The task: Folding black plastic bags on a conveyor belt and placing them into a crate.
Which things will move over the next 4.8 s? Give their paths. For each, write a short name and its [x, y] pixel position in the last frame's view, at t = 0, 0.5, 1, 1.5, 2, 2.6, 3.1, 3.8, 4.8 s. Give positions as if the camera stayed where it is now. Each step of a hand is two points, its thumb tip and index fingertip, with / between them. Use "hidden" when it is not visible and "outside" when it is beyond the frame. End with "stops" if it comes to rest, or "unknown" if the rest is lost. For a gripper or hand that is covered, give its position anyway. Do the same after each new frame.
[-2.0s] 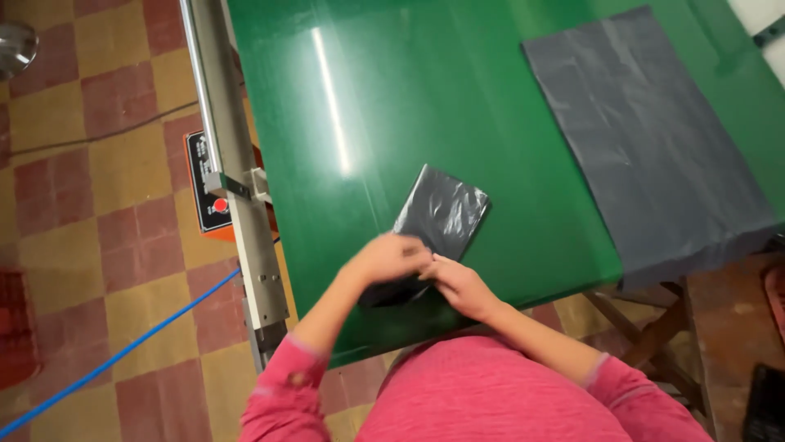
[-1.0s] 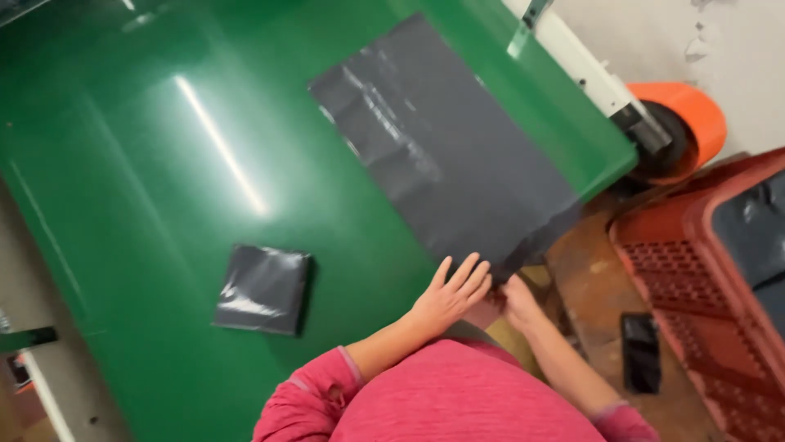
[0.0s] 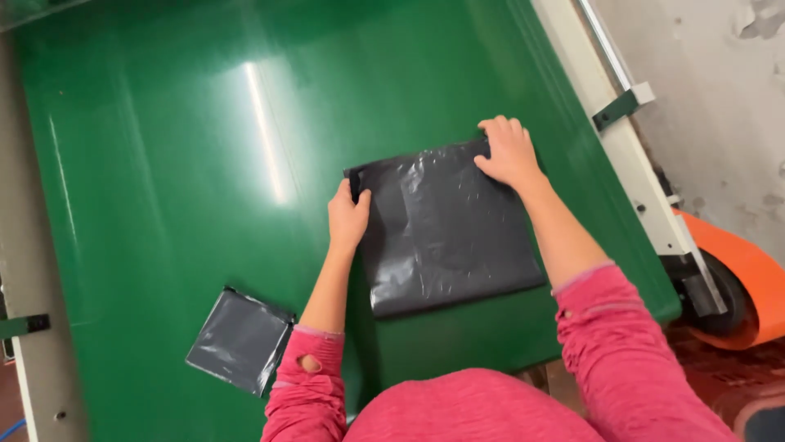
black plastic bag: [240, 340] [240, 340] [240, 340] [240, 340] [240, 340] [257, 339] [271, 339] outside hidden
black plastic bag: [446, 228] [448, 246] [459, 276] [445, 332] [458, 315] [255, 344] [265, 328] outside outside
left hand: [367, 190]/[357, 185] [345, 232]/[384, 222] [403, 312]/[393, 290] [443, 377]/[441, 362] [427, 303]/[408, 291] [221, 337]/[198, 326] [247, 314]/[221, 299] outside outside
right hand: [478, 153]/[484, 125] [516, 247]/[516, 241] [442, 325]/[430, 299] [434, 375]/[426, 359] [481, 319]/[473, 317] [283, 346]/[288, 321] [277, 335]/[291, 313] outside outside

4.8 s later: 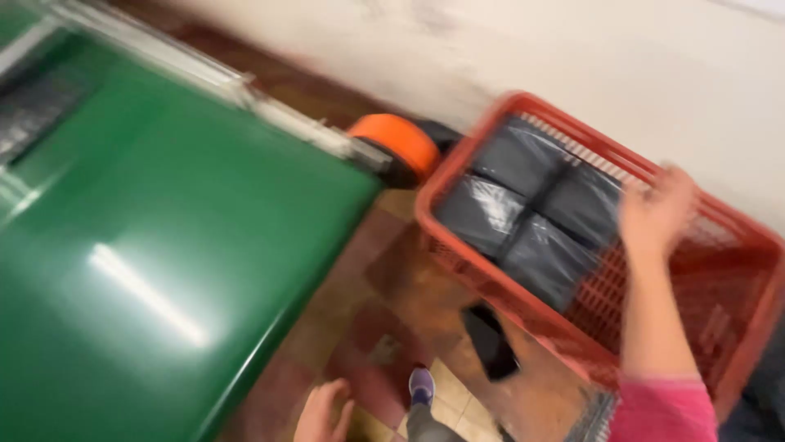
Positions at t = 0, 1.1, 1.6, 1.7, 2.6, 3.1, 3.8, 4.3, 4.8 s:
black plastic bag: [34, 113] [34, 113] [62, 405] [59, 395] [123, 380] [83, 391] [75, 398] [168, 386] [132, 404]
left hand: [350, 405]/[343, 384] outside outside outside [14, 413]/[0, 412] outside/[49, 399] outside [108, 391]/[132, 412] [248, 392]/[244, 354]
right hand: [629, 182]/[664, 169] outside/[111, 417] outside/[159, 437] [114, 407]/[108, 400] [105, 319]/[93, 307] [75, 347]/[62, 346] [101, 439]/[61, 434] [190, 381]/[190, 383] [344, 354]/[332, 336]

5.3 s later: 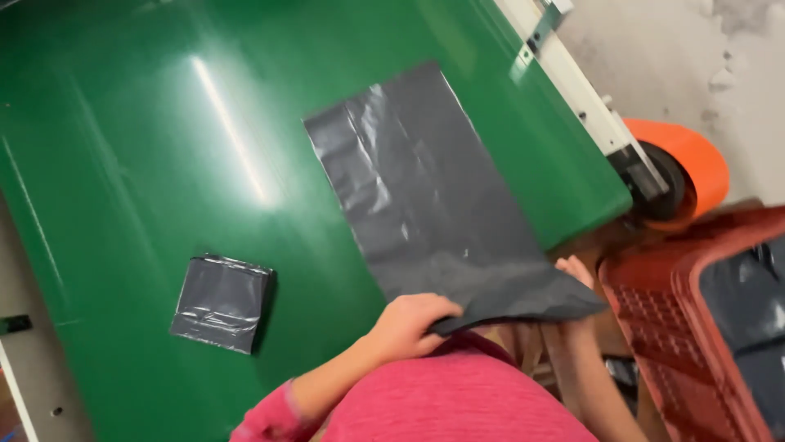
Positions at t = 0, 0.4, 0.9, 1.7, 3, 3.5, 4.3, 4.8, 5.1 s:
black plastic bag: [222, 303] [222, 303] [222, 303] [222, 303] [222, 303] [307, 316] [469, 341] hidden hidden
black plastic bag: [435, 209] [426, 173] [431, 178] [443, 207] [392, 340] [323, 346] [546, 439] outside outside
left hand: [448, 332]/[455, 314] [353, 136]/[349, 140] [384, 178]/[385, 172] [403, 272]/[399, 264] [351, 371]/[326, 374] [288, 331]/[263, 334] outside outside outside
right hand: [567, 268]/[560, 258] [471, 110]/[473, 93] [452, 117]/[450, 105] [433, 274]/[417, 249] [419, 350]/[442, 302] [343, 358]/[357, 338] [575, 439]/[596, 413] outside outside

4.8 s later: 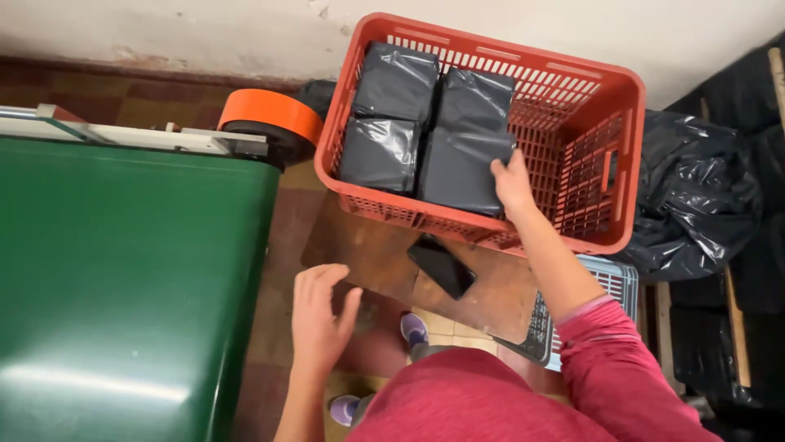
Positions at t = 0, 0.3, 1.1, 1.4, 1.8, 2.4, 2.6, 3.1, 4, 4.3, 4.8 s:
left hand: [356, 290]/[343, 270] [363, 317]/[351, 299] outside outside outside outside outside outside outside outside outside
right hand: [495, 160]/[501, 142] [492, 183]/[518, 173] outside outside outside outside [44, 414]/[35, 411] [76, 406]/[66, 402] outside outside [296, 403]/[296, 406]

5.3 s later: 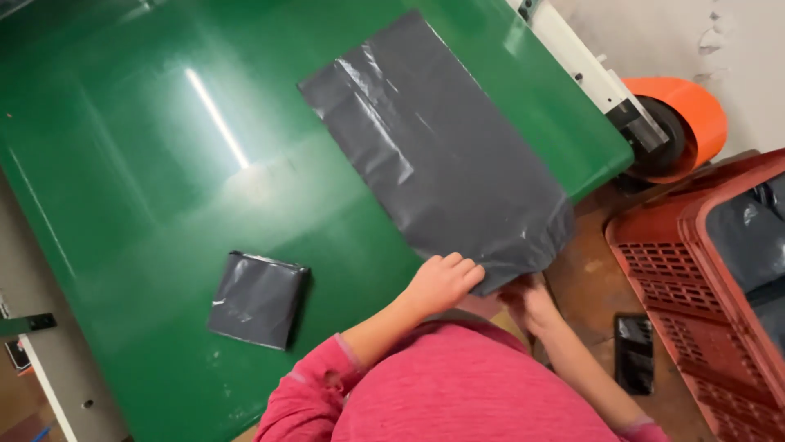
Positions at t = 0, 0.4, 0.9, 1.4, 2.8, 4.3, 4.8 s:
black plastic bag: [259, 301] [259, 301] [259, 301] [259, 301] [259, 301] [388, 267] hidden
black plastic bag: [439, 157] [428, 147] [415, 140] [429, 141] [465, 180] [421, 298] outside
left hand: [469, 287]/[475, 277] [365, 145]/[363, 147] [347, 119]/[316, 109] [330, 159]/[369, 154] [438, 166]/[420, 160] [397, 275]/[400, 257] [627, 349]/[649, 333]
right hand: [506, 287]/[502, 273] [495, 118]/[496, 94] [430, 79]/[425, 57] [500, 140]/[490, 132] [495, 193]/[485, 190] [421, 282]/[428, 248] outside

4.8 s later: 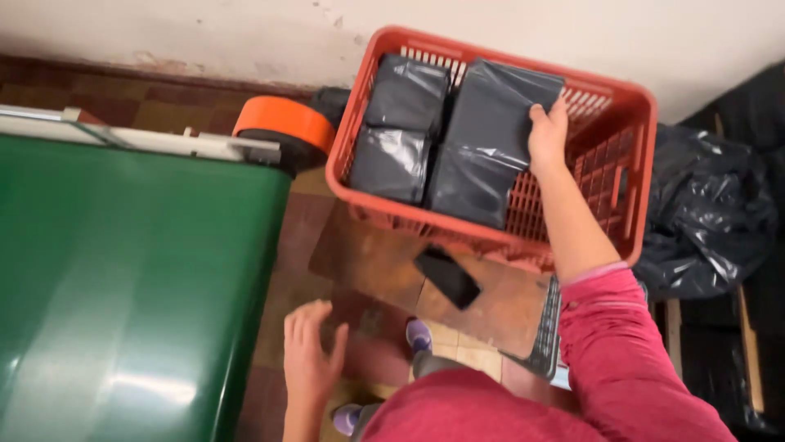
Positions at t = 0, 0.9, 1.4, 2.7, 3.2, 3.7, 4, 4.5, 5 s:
black plastic bag: [503, 110] [382, 152] hidden hidden hidden hidden hidden hidden hidden
left hand: [341, 324]/[325, 306] [314, 409]/[298, 402] outside outside outside outside outside outside outside
right hand: [534, 104]/[538, 83] [304, 367]/[283, 356] outside outside outside outside outside outside outside

